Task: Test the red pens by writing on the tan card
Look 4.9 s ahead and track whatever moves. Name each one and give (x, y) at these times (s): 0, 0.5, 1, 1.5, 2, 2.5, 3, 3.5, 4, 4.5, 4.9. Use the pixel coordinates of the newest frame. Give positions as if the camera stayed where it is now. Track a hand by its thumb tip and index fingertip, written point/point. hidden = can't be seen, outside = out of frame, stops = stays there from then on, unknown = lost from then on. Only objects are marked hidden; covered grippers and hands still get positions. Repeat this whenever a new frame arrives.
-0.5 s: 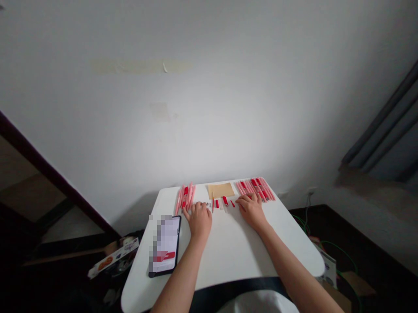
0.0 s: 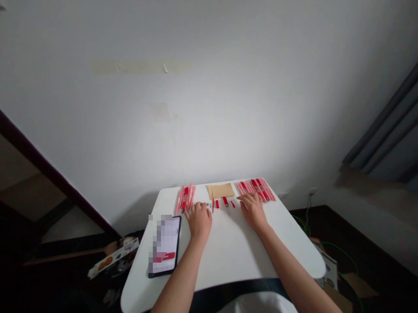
small red pen plunger: (233, 204) (233, 204) (234, 204) (234, 202) (228, 206) (226, 207) stops
left hand: (207, 210)/(207, 206) (207, 210)/(207, 207) (207, 208)/(208, 204) (217, 210)/(218, 207) (221, 211)/(222, 208) stops
right hand: (243, 202)/(237, 199) (235, 206)/(232, 205) (239, 205)/(234, 202) (235, 203)/(235, 202) (228, 206)/(228, 206) (228, 206)/(227, 206) (233, 205)/(229, 201) (232, 205)/(230, 202) (234, 201)/(235, 203) stops

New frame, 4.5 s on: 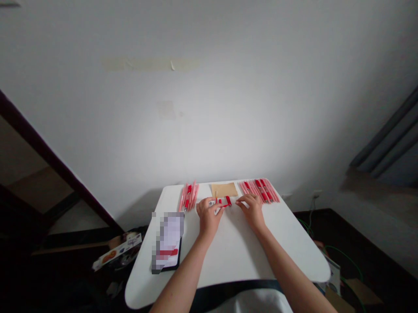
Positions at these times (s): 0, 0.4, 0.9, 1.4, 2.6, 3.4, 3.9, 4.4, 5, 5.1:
red pen top with clip: (229, 200) (229, 200) (229, 200) (229, 200) (229, 200) (231, 200) (237, 200) (237, 202) stops
right hand: (237, 201)/(237, 203) (237, 201)/(236, 203) (235, 202)/(236, 203) (233, 205)/(233, 205) (234, 204)/(233, 205) (234, 208)/(229, 208) (234, 208)/(230, 206) (237, 203)/(233, 202) stops

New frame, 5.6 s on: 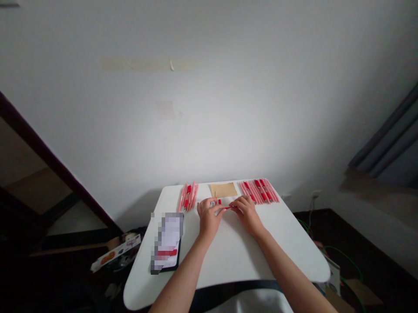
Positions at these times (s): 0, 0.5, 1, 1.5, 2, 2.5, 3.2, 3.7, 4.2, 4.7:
clear pen barrel: (221, 210) (220, 208) (219, 208) (217, 208) (217, 208) (217, 208) (217, 208) (222, 206) (221, 204) (221, 200)
right hand: (232, 207)/(229, 206) (233, 206)/(230, 204) (238, 202)/(235, 199) (233, 207)/(229, 206) (234, 208)/(228, 207) (234, 210)/(228, 208) (242, 205)/(238, 206) (241, 205)/(239, 206) (241, 207)/(236, 203) (236, 209)/(228, 207)

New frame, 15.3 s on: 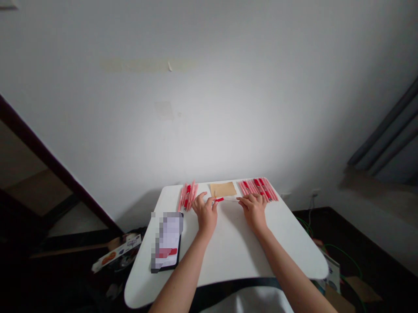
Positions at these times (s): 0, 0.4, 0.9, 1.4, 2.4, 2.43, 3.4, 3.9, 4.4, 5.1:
red pen grip sleeve: (219, 200) (221, 201) (224, 202) (225, 204) (227, 201) (227, 201) (229, 199) (232, 195) stops

